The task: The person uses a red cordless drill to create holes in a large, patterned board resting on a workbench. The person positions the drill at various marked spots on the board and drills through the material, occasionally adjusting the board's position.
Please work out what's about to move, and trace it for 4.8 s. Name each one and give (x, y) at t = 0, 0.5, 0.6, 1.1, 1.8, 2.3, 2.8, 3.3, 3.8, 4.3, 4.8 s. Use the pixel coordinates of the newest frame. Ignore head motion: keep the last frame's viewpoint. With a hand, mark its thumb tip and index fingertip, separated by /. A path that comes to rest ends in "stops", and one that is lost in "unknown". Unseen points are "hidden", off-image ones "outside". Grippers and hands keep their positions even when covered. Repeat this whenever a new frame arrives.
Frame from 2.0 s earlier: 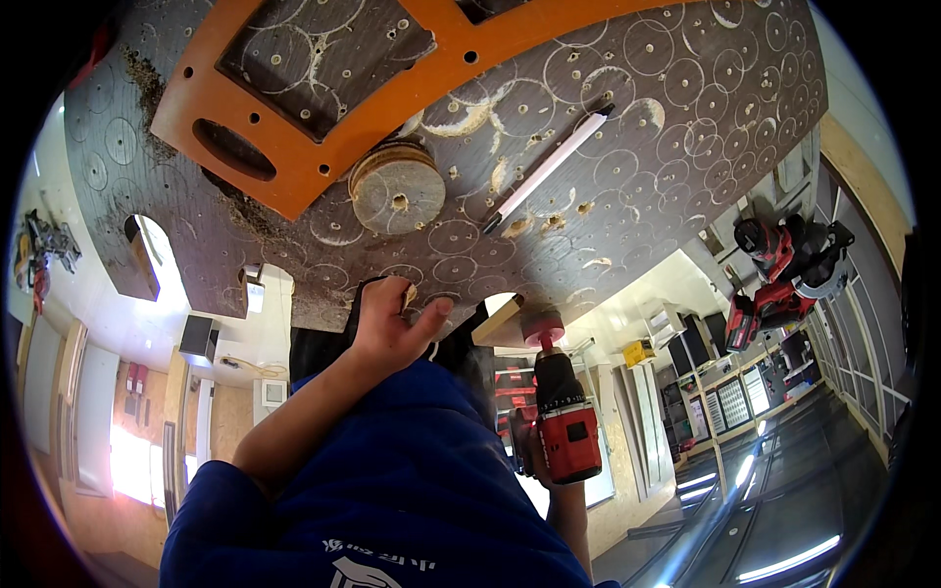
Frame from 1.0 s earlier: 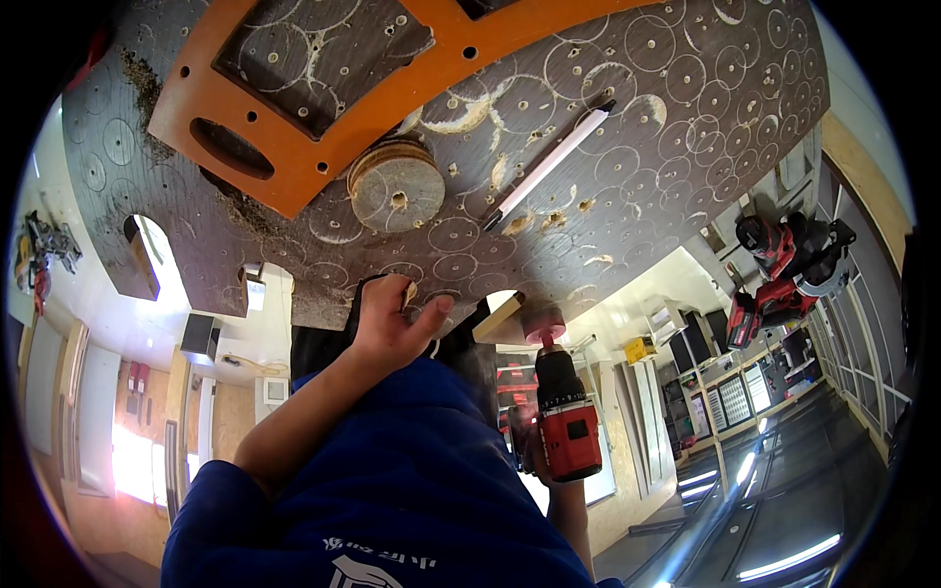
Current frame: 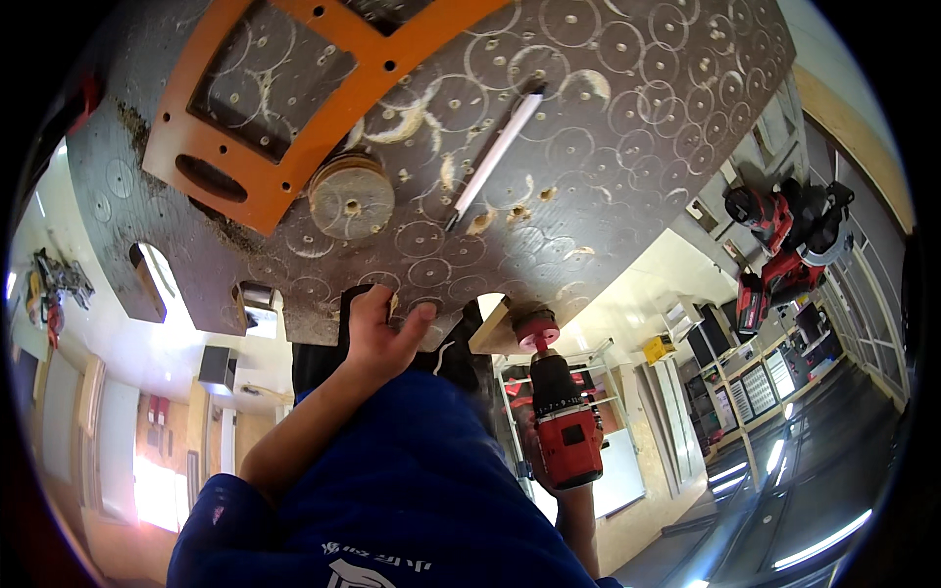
red cordless drill with hole saw: (563, 425) (575, 462) (570, 449) (570, 424) (543, 420) (555, 401) (557, 396) (560, 384) (562, 392) (571, 400) (570, 400)
left hand: (435, 306)/(416, 299) (414, 287)/(409, 285) (413, 274)/(410, 272) (395, 249)/(391, 229) (409, 254)/(407, 246) (422, 266)/(417, 260) (424, 272)/(422, 261) (428, 271)/(418, 274) (430, 279)/(419, 279) stops
right hand: (534, 433)/(539, 423) (540, 476)/(543, 458) (536, 464)/(545, 446) (544, 439)/(558, 424) (521, 438)/(536, 416) (531, 421)/(538, 408) (531, 416)/(537, 400) (536, 406)/(547, 391) (535, 412)/(550, 398) (547, 422)/(575, 394) (555, 420)/(560, 398)

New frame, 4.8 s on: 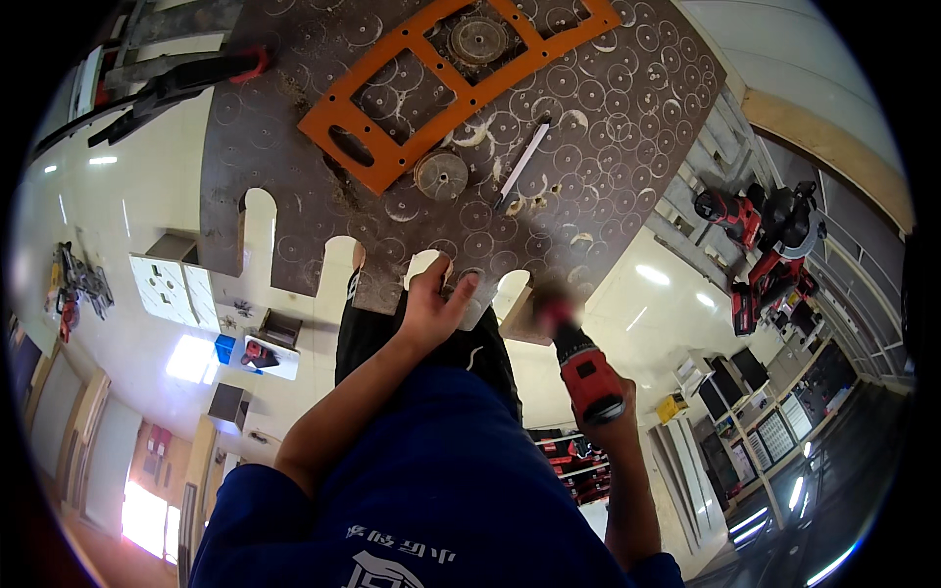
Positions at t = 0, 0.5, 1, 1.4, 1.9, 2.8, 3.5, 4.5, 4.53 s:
red cordless drill with hole saw: (588, 379) (586, 387) (588, 395) (586, 395) (585, 406) (604, 487) (675, 459) (559, 536) (559, 534)
left hand: (474, 280)/(461, 279) (476, 284)/(465, 281) (475, 288)/(459, 293) (473, 290)/(448, 301) (475, 290)/(455, 295) (621, 509)/(621, 454) (577, 482)/(636, 430) (527, 461)/(573, 447) (527, 461)/(574, 448)
right hand: (577, 401)/(579, 376) (571, 400)/(577, 379) (569, 404)/(578, 389) (569, 407)/(577, 394) (567, 423)/(573, 409) (593, 469)/(644, 440) (606, 538)/(667, 499) outside/(600, 570) outside/(604, 561)

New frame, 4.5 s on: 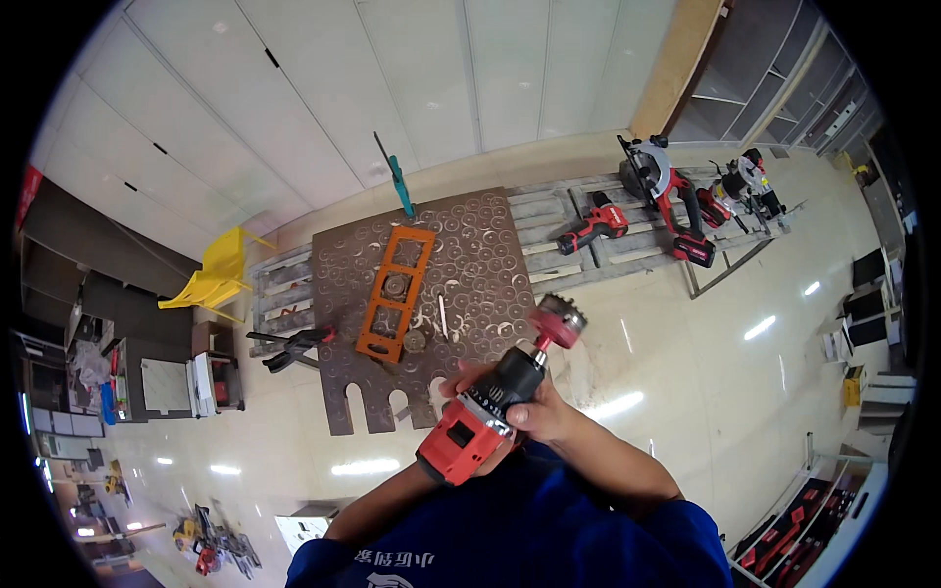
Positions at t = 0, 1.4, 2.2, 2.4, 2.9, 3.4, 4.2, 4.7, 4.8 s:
red cordless drill with hole saw: (479, 419) (475, 458) (467, 460) (466, 454) (467, 459) (480, 469) (501, 426) (513, 429) (518, 437)
left hand: (457, 400)/(484, 384) (452, 418)/(487, 413) (461, 411)/(495, 406) (460, 412)/(495, 407) (458, 409)/(493, 403) (465, 418)/(501, 403) (526, 458)/(557, 397) (535, 458)/(552, 422) (539, 458)/(548, 421)
right hand: (516, 414)/(462, 385) (507, 468)/(470, 418) (493, 474)/(471, 380) (482, 462)/(475, 380) (479, 477)/(471, 400) (509, 491)/(481, 377) (540, 465)/(480, 406) (524, 425)/(518, 395) (540, 447)/(511, 413)

